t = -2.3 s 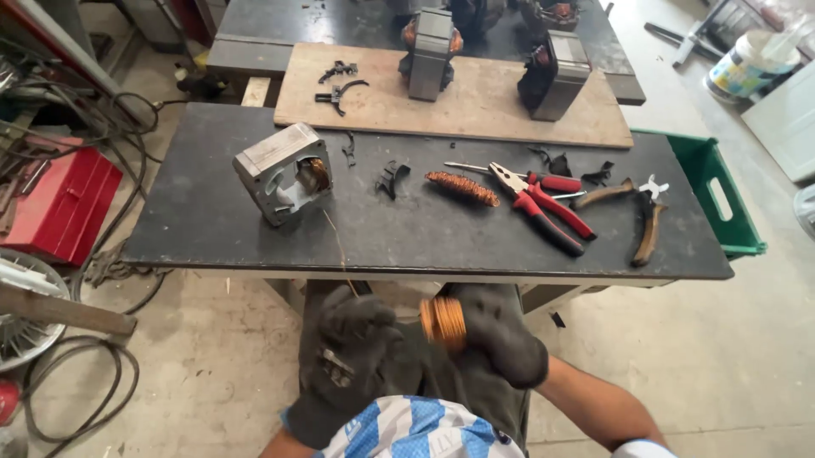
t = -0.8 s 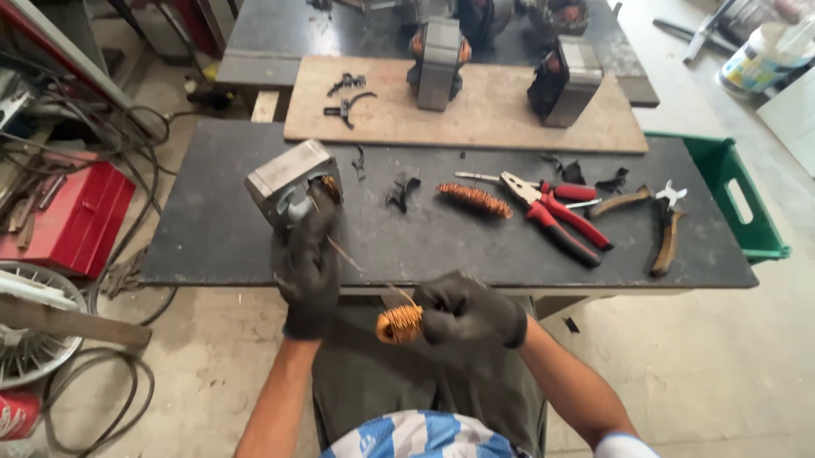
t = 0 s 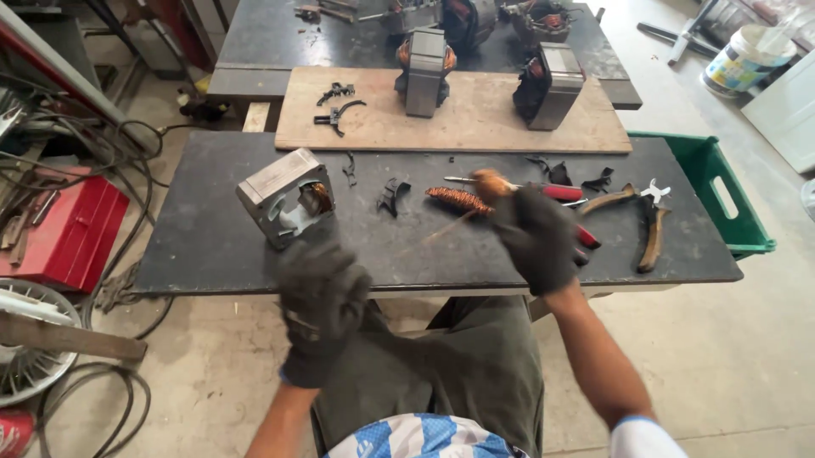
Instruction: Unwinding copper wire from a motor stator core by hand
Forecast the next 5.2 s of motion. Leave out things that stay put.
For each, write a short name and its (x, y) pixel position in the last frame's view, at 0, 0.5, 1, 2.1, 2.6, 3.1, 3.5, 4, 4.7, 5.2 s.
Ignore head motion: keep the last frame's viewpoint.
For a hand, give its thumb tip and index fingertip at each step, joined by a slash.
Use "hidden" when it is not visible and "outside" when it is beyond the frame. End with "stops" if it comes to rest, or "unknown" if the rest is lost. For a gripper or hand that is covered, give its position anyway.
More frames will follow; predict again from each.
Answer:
small wound copper wire bundle: (492, 187) (449, 229) (373, 271) hidden (381, 239) (377, 227) (375, 218) (387, 201) (394, 243) (399, 275)
left hand: (372, 278)/(361, 271) (366, 237)/(363, 245) (373, 238)/(357, 242) (397, 246)/(386, 210) (420, 234)/(398, 236) (358, 192)/(373, 198) (354, 198)/(342, 195) (365, 193)/(352, 175) (384, 153)/(391, 175) (366, 264)/(372, 247)
right hand: (494, 210)/(514, 224) (455, 245)/(437, 234) (386, 259)/(407, 272) (386, 243)/(403, 250) (419, 177)/(412, 160) (388, 147)/(344, 175) (400, 138)/(361, 142) (410, 140)/(389, 191) (415, 156)/(413, 204) (425, 196)/(425, 255)

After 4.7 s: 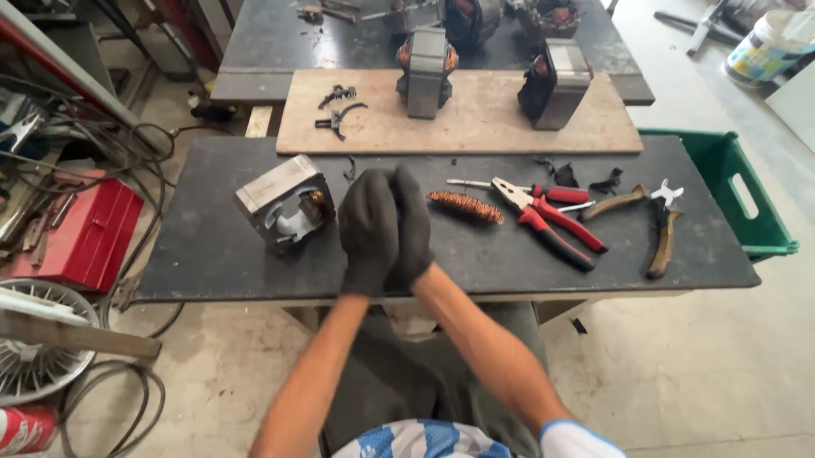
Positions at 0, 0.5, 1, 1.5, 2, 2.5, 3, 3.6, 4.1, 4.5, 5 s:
small wound copper wire bundle: (393, 261) (398, 294) (375, 320) (374, 336) (369, 329) (362, 318) (355, 293) (363, 370) (405, 380) (403, 362) (365, 355)
left hand: (383, 169)/(391, 190) (365, 281)/(373, 262) (393, 332)/(363, 298) (388, 351)/(362, 323) (359, 342)/(363, 315) (353, 324)/(359, 303) (282, 240)/(215, 219) (285, 221)/(247, 210) (382, 392)/(377, 354) (390, 379)/(383, 354) (339, 386)/(352, 369)
right hand: (414, 171)/(414, 220) (423, 214)/(424, 275) (415, 251)/(409, 306) (379, 301)/(363, 263) (382, 336)/(389, 318) (372, 303)/(366, 312) (352, 306)/(353, 279) (371, 381)/(366, 378) (407, 394)/(392, 320) (407, 384)/(394, 339) (374, 362)/(362, 344)

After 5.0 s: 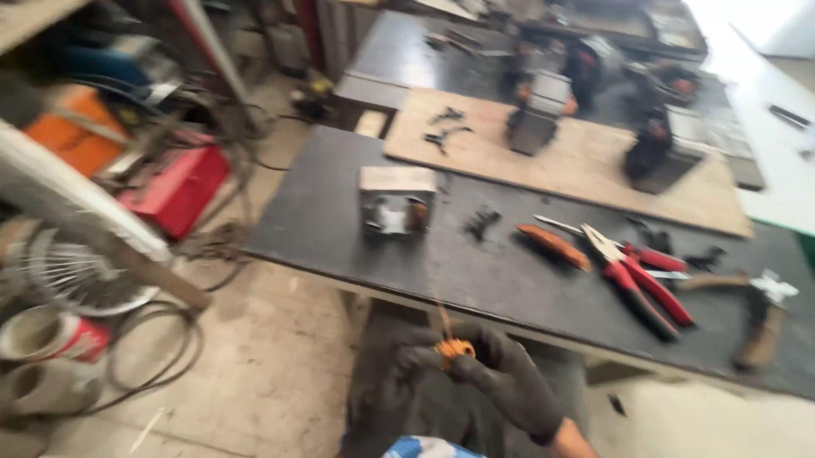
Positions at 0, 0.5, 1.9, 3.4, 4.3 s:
grey square motor stator core: (396, 201) (396, 201) (414, 199) (410, 211) (410, 211)
small wound copper wire bundle: (453, 350) (444, 330) hidden hidden (664, 328)
left hand: (431, 367)/(445, 356) (438, 338)/(438, 317) (420, 219)/(386, 194) (474, 281)/(489, 258) (457, 265)/(444, 242)
right hand: (456, 360)/(445, 340) (443, 345)/(454, 324) (488, 252)/(485, 243) (669, 384)/(648, 366) (668, 290)/(669, 277)

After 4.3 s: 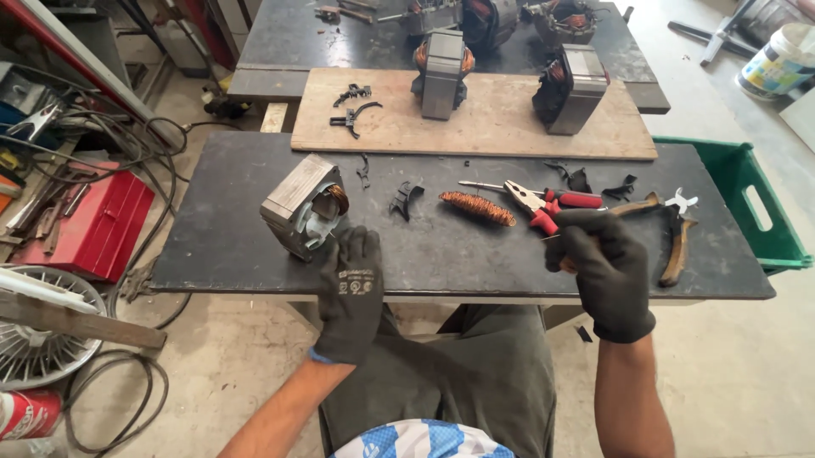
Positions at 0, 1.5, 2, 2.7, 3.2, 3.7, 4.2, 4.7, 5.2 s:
small wound copper wire bundle: (568, 265) (519, 226) (570, 217) hidden hidden hidden hidden hidden hidden
left hand: (373, 252)/(352, 232) (285, 176)/(285, 170) (309, 188)/(311, 189) (300, 196)/(304, 185) (300, 196)/(308, 189) (298, 190)/(306, 182) (292, 174)/(301, 168) (298, 175)/(298, 159) (288, 169)/(291, 166)
right hand: (565, 227)/(564, 215) (493, 206)/(490, 198) (545, 198)/(543, 190) (345, 220)/(358, 212) (331, 233)/(336, 223) (319, 230)/(333, 223) (330, 201)/(342, 194) (320, 198)/(329, 195) (324, 233)/(326, 214)

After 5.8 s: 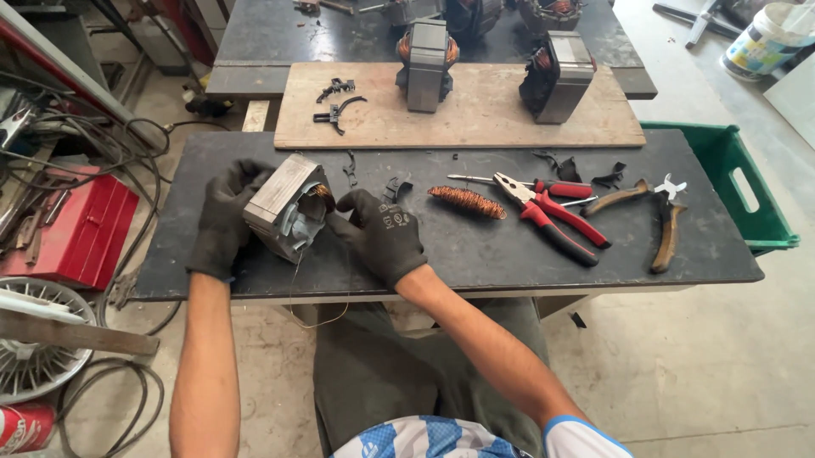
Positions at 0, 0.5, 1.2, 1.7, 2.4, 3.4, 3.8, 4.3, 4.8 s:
right hand: (329, 217)/(342, 208) (326, 227)/(331, 219) (313, 208)/(325, 202) (311, 209)/(325, 201) (314, 214)/(326, 201) (310, 207)/(321, 200) (313, 222)/(330, 227) (308, 212)/(325, 206) (325, 207)/(345, 203)

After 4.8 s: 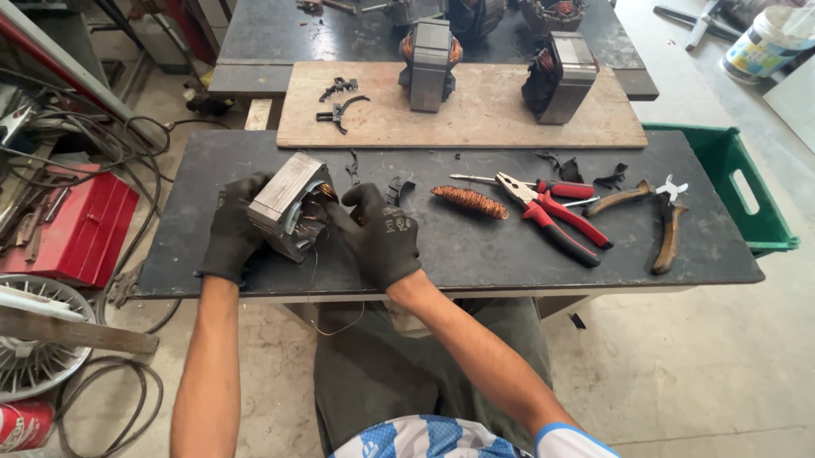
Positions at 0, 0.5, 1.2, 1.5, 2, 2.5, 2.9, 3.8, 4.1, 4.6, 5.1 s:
small wound copper wire bundle: hidden hidden (351, 227) hidden hidden hidden (404, 241) (484, 360) (461, 385) (463, 420) (480, 357)
left hand: (273, 178)/(273, 166) (260, 178)/(272, 182) (276, 174)/(277, 170) (281, 197)/(275, 178) (276, 179)/(277, 171) (267, 206)/(278, 196) (315, 244)/(294, 225) (244, 347)/(246, 339) (464, 405)/(448, 372) (471, 433)/(444, 392) (462, 415)/(464, 385)
right hand: (327, 207)/(347, 203) (315, 219)/(325, 219) (315, 212)/(329, 214) (321, 223)/(342, 220) (316, 217)/(322, 211) (322, 237)/(316, 228) (375, 223)/(369, 225) (498, 370)/(485, 323) (483, 400)/(470, 353) (471, 437)/(459, 422) (484, 367)/(466, 359)

